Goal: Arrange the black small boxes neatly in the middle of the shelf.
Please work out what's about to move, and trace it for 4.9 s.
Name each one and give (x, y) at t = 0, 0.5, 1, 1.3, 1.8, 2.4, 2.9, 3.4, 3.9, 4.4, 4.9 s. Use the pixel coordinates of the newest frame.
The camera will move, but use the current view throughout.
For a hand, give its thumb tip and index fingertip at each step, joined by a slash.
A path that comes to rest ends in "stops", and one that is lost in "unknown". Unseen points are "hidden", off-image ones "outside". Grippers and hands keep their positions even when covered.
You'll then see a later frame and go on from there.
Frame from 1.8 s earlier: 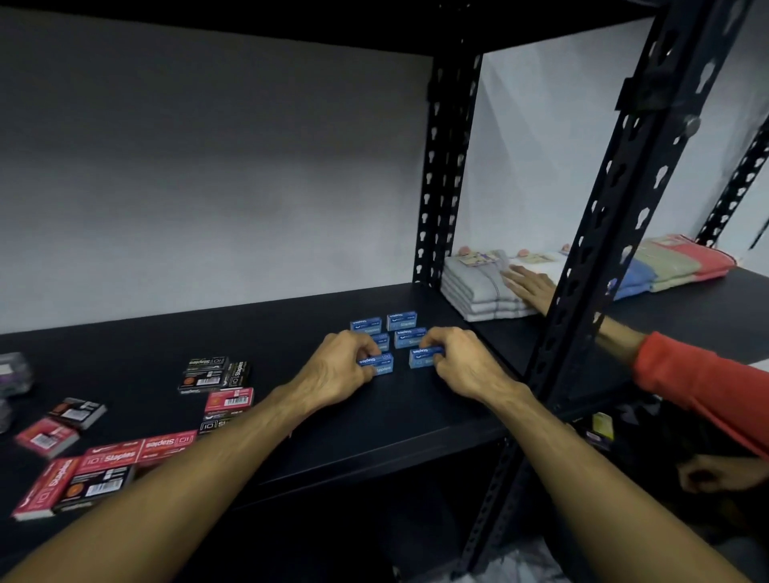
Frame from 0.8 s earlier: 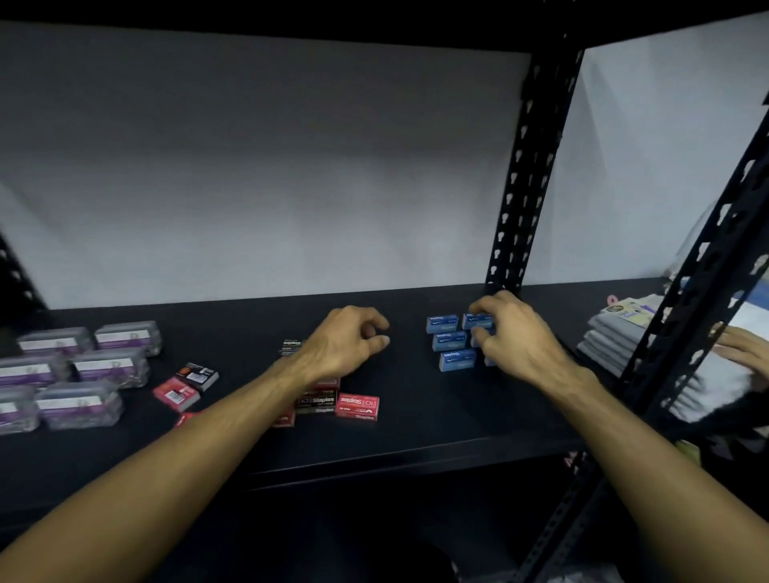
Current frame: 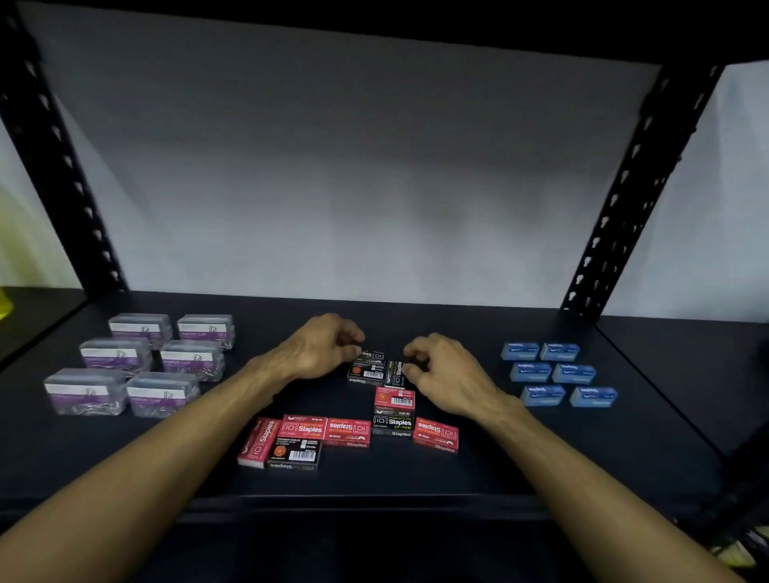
small black staple box: (370, 357) (370, 357) (370, 360) (368, 359) (368, 360) (375, 349) (367, 355) (377, 356) (410, 347) stops
small black staple box: (395, 373) (396, 372) (399, 373) (404, 368) (408, 363) (418, 365) (418, 365) (425, 359) (451, 348) (453, 346) (458, 354)
left hand: (359, 349)/(362, 338) (362, 354)/(365, 354) (360, 361)/(361, 352) (358, 360)/(360, 350) (370, 360)/(379, 346) (365, 349)/(380, 333) (365, 356)/(370, 347) (380, 358)/(385, 350) (412, 347)/(415, 341) (418, 348)/(418, 334) (386, 337)/(383, 314)
right hand: (402, 363)/(404, 348) (391, 373)/(393, 354) (393, 378)/(399, 358) (396, 373)/(389, 343) (415, 356)/(410, 351) (426, 365)/(412, 351) (426, 364)/(410, 347) (435, 354)/(420, 346) (467, 345)/(448, 338) (466, 344)/(450, 335) (449, 340)/(439, 324)

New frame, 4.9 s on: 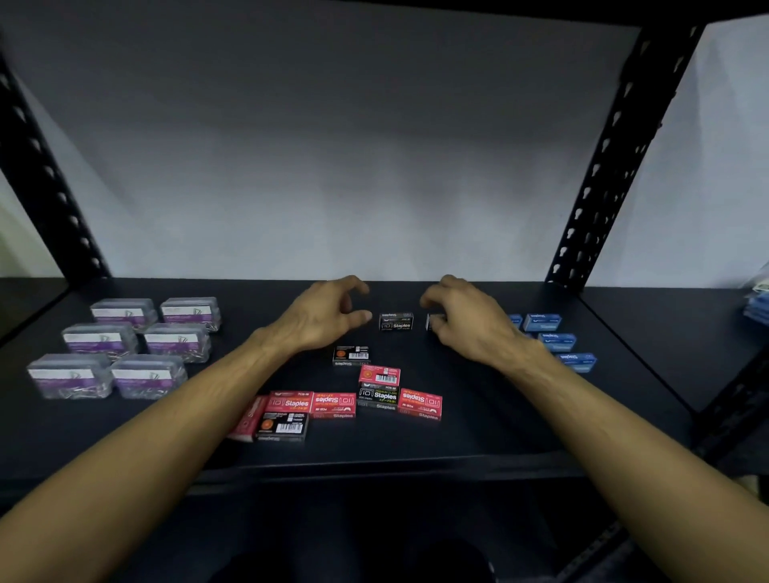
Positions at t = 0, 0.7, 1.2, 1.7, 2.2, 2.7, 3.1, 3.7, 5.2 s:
small black staple box: (351, 355) (352, 356) (346, 350) (347, 349) (339, 350) (345, 352) (375, 339) (408, 340) hidden
small black staple box: (377, 396) (372, 395) (372, 395) (372, 400) (374, 400) (376, 395) (428, 339) (441, 340) (444, 339)
left hand: (370, 313)/(367, 291) (350, 365)/(356, 344) (344, 340)/(350, 342) (345, 346)/(352, 336) (333, 345)/(344, 341) (343, 348)/(353, 344) (369, 337)/(379, 333) (402, 336)/(409, 336) (315, 339)/(321, 323)
right hand: (432, 313)/(422, 299) (377, 391)/(380, 382) (376, 392)/(380, 380) (376, 398)/(377, 386) (377, 406)/(382, 387) (372, 398)/(367, 387) (427, 340)/(423, 333) (451, 337)/(440, 333) (358, 347)/(359, 327)

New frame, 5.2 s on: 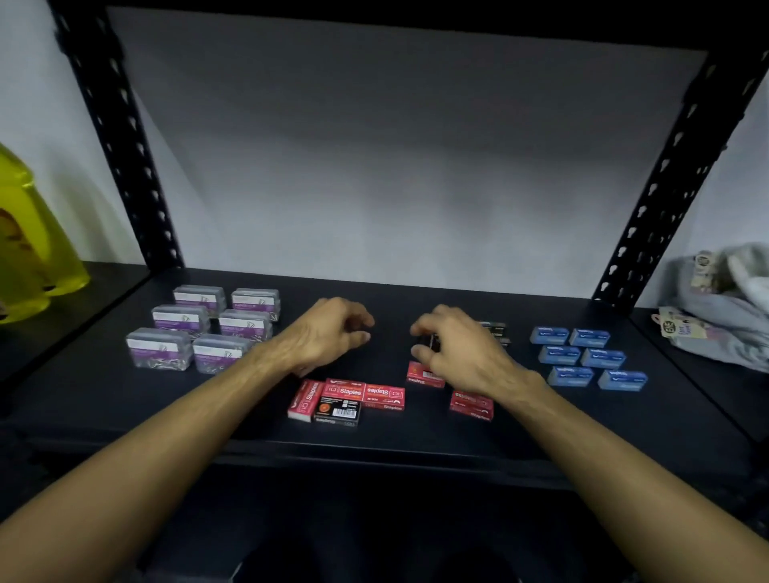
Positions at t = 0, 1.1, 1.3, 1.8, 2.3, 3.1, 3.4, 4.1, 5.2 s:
small black staple box: hidden (326, 354) (337, 356) (343, 359) (347, 340) (348, 339) (350, 339) (430, 346) (455, 360)
small black staple box: (338, 411) (340, 410) (347, 412) (360, 419) (354, 412) (358, 401) (357, 396) (495, 349) (497, 364)
left hand: (369, 334)/(374, 320) (332, 357)/(329, 340) (346, 360)/(341, 344) (345, 363)/(348, 347) (347, 325)/(348, 331) (345, 338)/(355, 329) (347, 340)/(355, 333) (429, 345)/(436, 336) (450, 356)/(456, 346)
right hand: (410, 344)/(411, 326) (329, 422)/(329, 389) (337, 423)/(338, 391) (351, 428)/(352, 399) (353, 410)/(353, 405) (364, 395)/(352, 380) (361, 392)/(353, 384) (509, 346)/(499, 335) (509, 359)/(497, 349)

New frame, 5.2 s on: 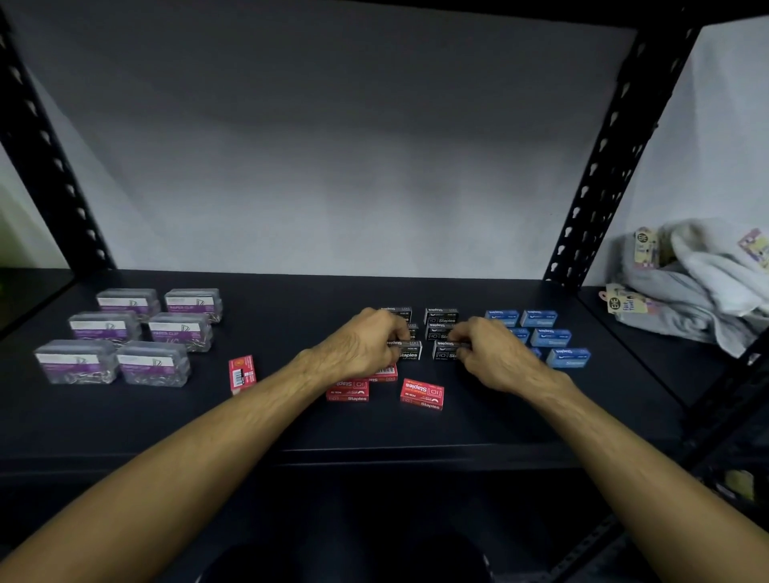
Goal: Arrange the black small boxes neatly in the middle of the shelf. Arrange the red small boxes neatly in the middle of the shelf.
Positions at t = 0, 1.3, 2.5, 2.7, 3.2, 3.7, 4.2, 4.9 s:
small red staple box: (384, 374) (384, 374) (380, 371) (375, 370) (375, 370) (374, 368) (343, 354) (278, 321)
small red staple box: (422, 394) (422, 394) (422, 401) (422, 401) (418, 405) (417, 406) (405, 391) (330, 326)
left hand: (401, 346)/(407, 336) (374, 344)/(372, 343) (381, 366)/(385, 365) (378, 358)/(386, 356) (380, 363)/(385, 348) (374, 365)/(383, 359) (346, 351)/(353, 346) (280, 320)/(286, 314)
right hand: (460, 345)/(449, 336) (450, 338)/(450, 325) (413, 409)/(419, 389) (413, 411)/(418, 391) (413, 415)/(414, 393) (412, 413)/(414, 391) (401, 401)/(406, 382) (331, 340)/(335, 321)

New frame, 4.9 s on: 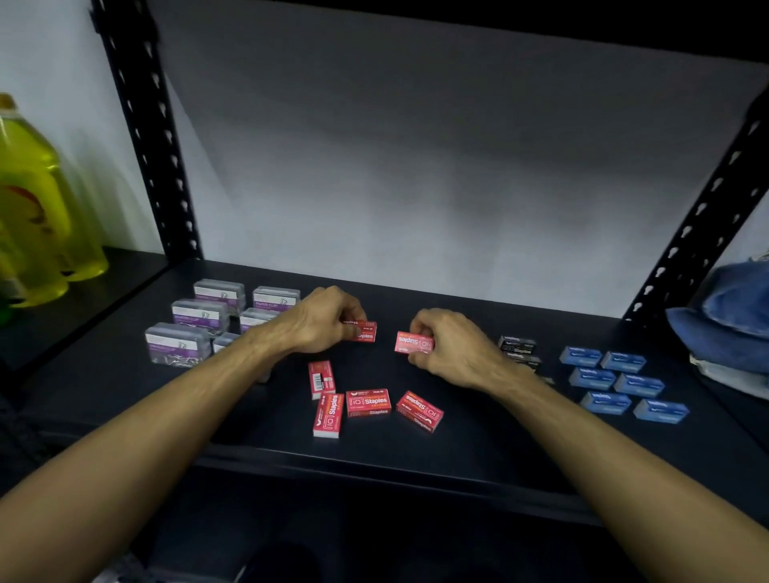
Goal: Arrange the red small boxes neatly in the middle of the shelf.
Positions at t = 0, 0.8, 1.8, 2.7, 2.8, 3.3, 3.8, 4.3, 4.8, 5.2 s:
small red staple box: (415, 344) (406, 338) (399, 337) stops
small red staple box: (328, 415) (328, 415) (328, 415) (328, 415) (328, 415) (328, 415) (328, 420) (337, 404) (329, 400) (335, 383)
small red staple box: (368, 403) (368, 403) (368, 403) (368, 403) (368, 403) (368, 403) (366, 397) (374, 396) (376, 404) (377, 390)
left hand: (360, 330)/(365, 324) (350, 327)/(363, 324) (355, 326)/(366, 324) (355, 325)/(366, 314) (358, 326)/(368, 302) (352, 353)/(353, 337) (350, 419)/(342, 375) (329, 422)/(340, 393) (325, 415)/(337, 397) (325, 385)/(334, 381)
right hand: (410, 357)/(414, 338) (409, 351)/(400, 329) (404, 341)/(388, 323) (405, 335)/(393, 315) (405, 334)/(397, 308) (388, 354)/(376, 339) (377, 398)/(365, 380) (379, 399)/(373, 381) (379, 412)/(372, 391) (378, 394)/(371, 382)

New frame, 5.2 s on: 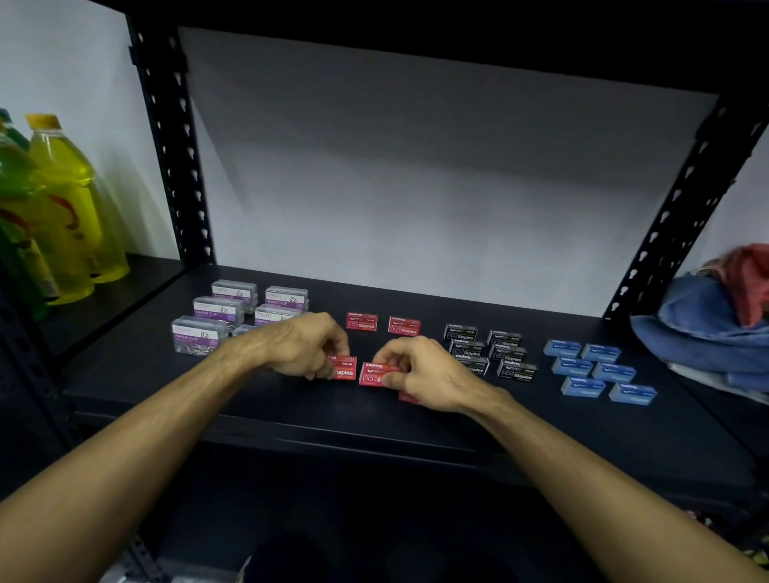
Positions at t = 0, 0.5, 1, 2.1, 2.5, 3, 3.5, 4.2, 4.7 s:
small red staple box: (341, 368) (357, 335) stops
small red staple box: (379, 375) (402, 339) stops
small red staple box: (407, 398) (407, 398) (407, 398) (407, 398) (412, 388) (407, 389) (407, 389) (410, 394) (415, 381)
small red staple box: (329, 366) (329, 366) (329, 366) (329, 366) (339, 371) (357, 380) (363, 375) (360, 370) (358, 365)
left hand: (333, 369)/(341, 366) (353, 336)/(358, 329) (359, 335)/(365, 327) (346, 348)/(352, 330) (347, 377)/(354, 357) (365, 397)/(364, 362) (364, 368)/(352, 381) (363, 370)/(373, 359) (356, 364)/(367, 354)
right hand: (380, 376)/(374, 366) (411, 340)/(402, 327) (409, 341)/(398, 332) (406, 349)/(407, 323) (403, 388)/(408, 377) (406, 395)/(402, 367) (409, 391)/(406, 377) (410, 406)/(410, 383) (418, 384)/(412, 379)

